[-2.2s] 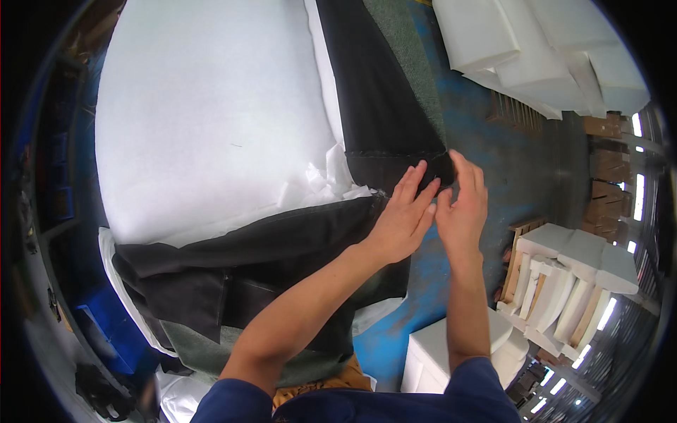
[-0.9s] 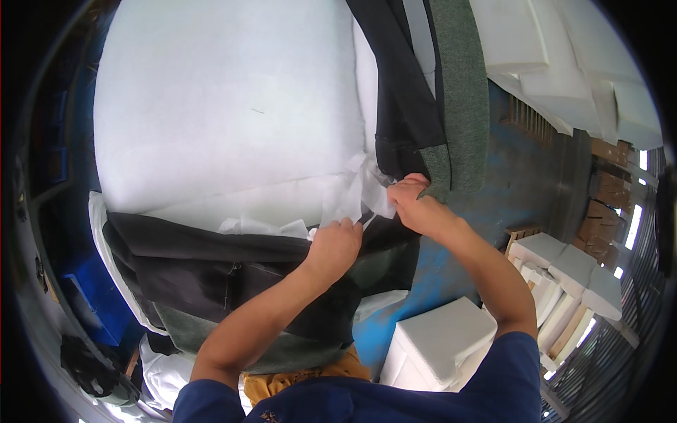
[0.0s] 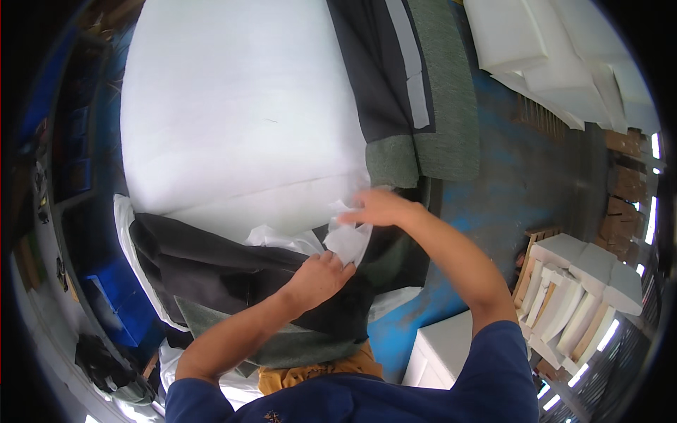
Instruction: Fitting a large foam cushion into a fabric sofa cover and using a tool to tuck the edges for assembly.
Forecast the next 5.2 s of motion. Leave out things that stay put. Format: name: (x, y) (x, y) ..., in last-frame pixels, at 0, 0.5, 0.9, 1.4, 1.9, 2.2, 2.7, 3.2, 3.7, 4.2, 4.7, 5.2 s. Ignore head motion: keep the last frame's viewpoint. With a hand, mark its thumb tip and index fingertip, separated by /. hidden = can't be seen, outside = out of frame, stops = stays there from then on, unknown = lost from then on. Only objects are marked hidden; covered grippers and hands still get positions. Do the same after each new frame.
black and green fabric sofa cover with white strips: (317, 270) (307, 281) (315, 279) (300, 286) (279, 304) (257, 307) (250, 305) (262, 298) (247, 315) (231, 315) (237, 314) (245, 303)
left hand: (337, 279)/(347, 265) (281, 254)/(278, 246) (274, 236)/(268, 232) (315, 283)/(312, 272) (236, 356)/(225, 347) (192, 289)/(173, 292) (207, 275)/(198, 273) (239, 381)/(249, 368) (257, 338)/(261, 330) (186, 331)/(182, 323) (230, 380)/(234, 367) (207, 327)/(204, 313)
right hand: (343, 218)/(360, 211) (369, 285)/(361, 281) (382, 358)/(380, 352) (288, 253)/(313, 256) (256, 262)/(282, 258) (261, 272)/(274, 238) (244, 285)/(257, 260) (366, 367)/(364, 357) (272, 351)/(282, 353) (327, 343)/(329, 334) (274, 303)/(276, 293) (319, 263)/(309, 257)

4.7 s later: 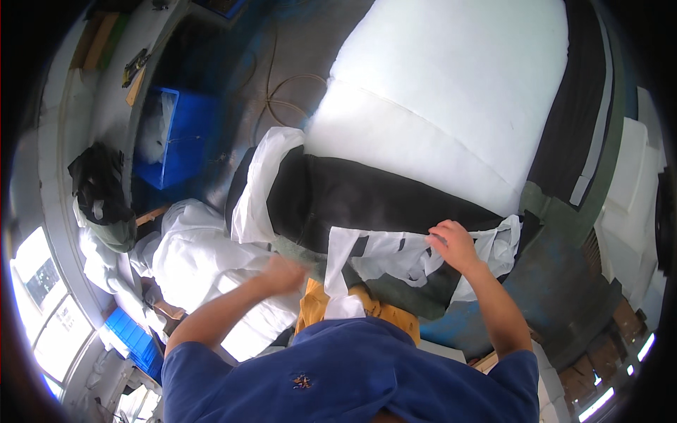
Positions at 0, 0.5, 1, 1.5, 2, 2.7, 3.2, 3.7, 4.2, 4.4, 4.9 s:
black and green fabric sofa cover with white strips: (376, 227) (389, 222) (386, 201) (369, 174) (362, 172) (406, 189) (403, 188) (430, 208) (386, 218) (412, 192) (388, 168)
left hand: (294, 285)/(304, 274) (316, 220)/(326, 204) (313, 85)/(308, 82) (337, 100)/(329, 94) (333, 92)/(328, 92) (329, 90)/(324, 89) (303, 84)/(299, 84) (292, 83)/(293, 83) (298, 85)/(299, 86) (313, 91)/(312, 89) (330, 90)/(323, 87)
right hand: (430, 239)/(433, 232) (471, 232)/(468, 223) (471, 164)/(472, 164) (404, 111)/(412, 116) (392, 113)/(393, 114) (494, 178)/(495, 187) (478, 161)/(479, 160) (536, 196)/(541, 187) (464, 284)/(469, 281) (501, 181)/(502, 183) (416, 101)/(417, 90)

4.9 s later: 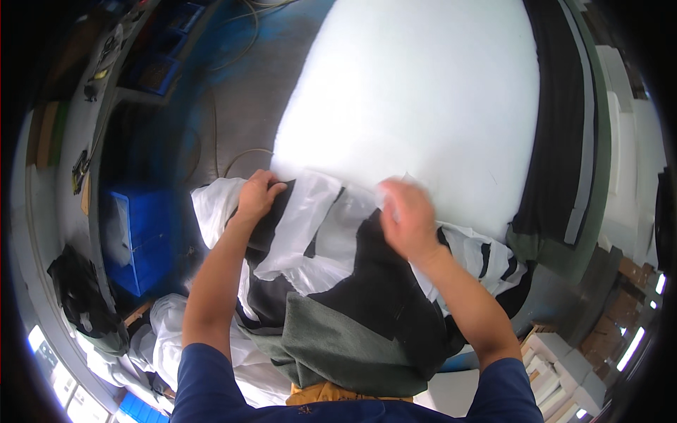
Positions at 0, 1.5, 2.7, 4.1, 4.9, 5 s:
black and green fabric sofa cover with white strips: (365, 280) (347, 286) (390, 287) (380, 286) (391, 291) (396, 290)
left hand: (283, 185)/(274, 182) (311, 219)/(325, 195) (393, 186)/(383, 174) (371, 244)/(379, 213) (375, 237)/(383, 214) (401, 252)/(415, 230)
right hand: (385, 202)/(384, 187) (335, 231)/(339, 203) (409, 246)/(416, 222) (392, 234)/(397, 223) (419, 251)/(423, 232) (443, 258)/(449, 240)

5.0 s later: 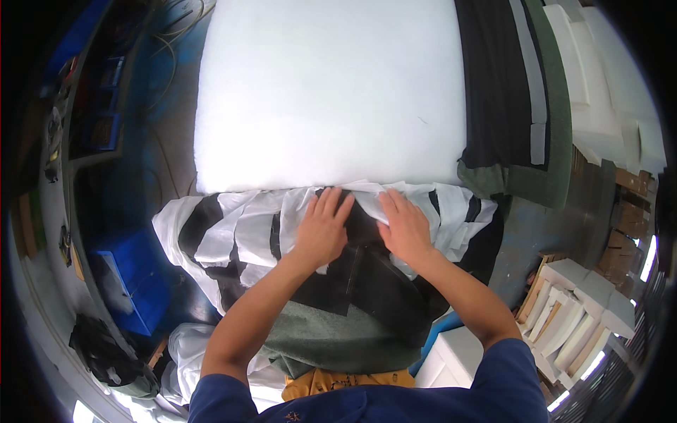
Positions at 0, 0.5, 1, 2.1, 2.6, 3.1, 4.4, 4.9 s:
black and green fabric sofa cover with white strips: (344, 264) (355, 263) (356, 263) (350, 260) (378, 267) (383, 268) (421, 261) (402, 260)
left hand: (338, 225)/(344, 199) (344, 229)/(357, 207) (352, 223)/(356, 190) (340, 211)/(339, 194) (386, 235)/(390, 206) (395, 221)/(395, 190) (434, 220)/(439, 203) (433, 217)/(434, 204)
right hand: (385, 219)/(386, 198) (374, 230)/(371, 210) (377, 212)/(374, 191) (365, 202)/(363, 194) (422, 205)/(424, 184) (407, 215)/(409, 190) (520, 202)/(519, 198) (458, 196)/(458, 190)

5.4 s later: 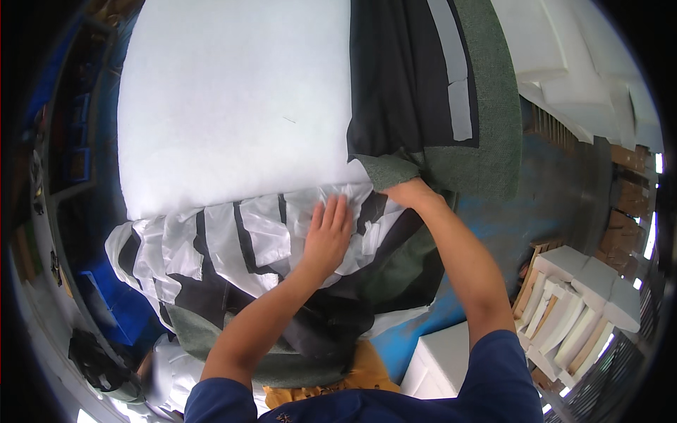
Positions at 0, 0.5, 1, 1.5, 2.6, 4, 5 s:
black and green fabric sofa cover with white strips: (307, 273) (307, 273) (306, 277) (305, 274) (313, 276) (286, 292) (191, 300)
left hand: (345, 230)/(346, 206) (339, 224)/(338, 201) (338, 220)/(336, 188) (351, 220)/(340, 189) (372, 218)/(374, 190) (293, 343)/(292, 327) (200, 377)/(203, 376)
right hand: (380, 182)/(374, 169) (382, 183)/(377, 167) (361, 209)/(359, 196) (358, 210)/(360, 197) (390, 199)/(384, 186) (386, 316)/(389, 313) (229, 348)/(237, 342)

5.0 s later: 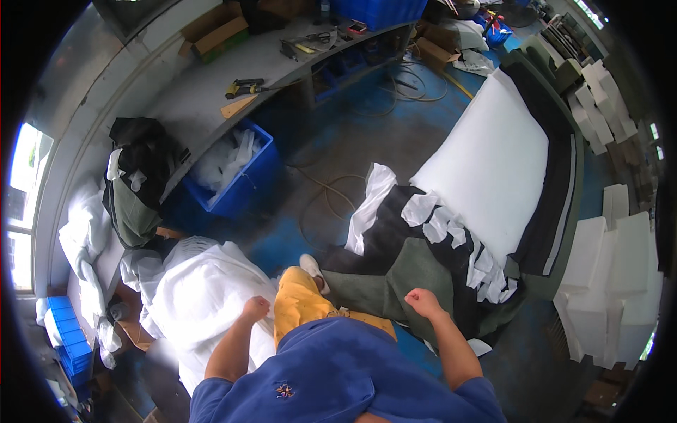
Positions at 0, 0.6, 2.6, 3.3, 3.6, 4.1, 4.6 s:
black and green fabric sofa cover with white strips: (428, 254) (428, 254) (428, 254) (433, 263) (426, 269) (437, 267) (434, 258)
long screwdriver with green and yellow handle: hidden hidden (346, 61) (358, 263) (374, 290) (406, 311) (449, 268)
left hand: (267, 303)/(266, 305) (241, 198)/(241, 202) (341, 70)/(347, 70) (403, 197)/(402, 194) (406, 207)/(399, 204) (404, 198)/(406, 191) (417, 223)/(420, 223)
right hand: (404, 298)/(407, 300) (375, 274)/(374, 277) (342, 117)/(337, 121) (344, 252)/(345, 257) (360, 282)/(361, 286) (394, 312)/(394, 313) (433, 266)/(431, 272)

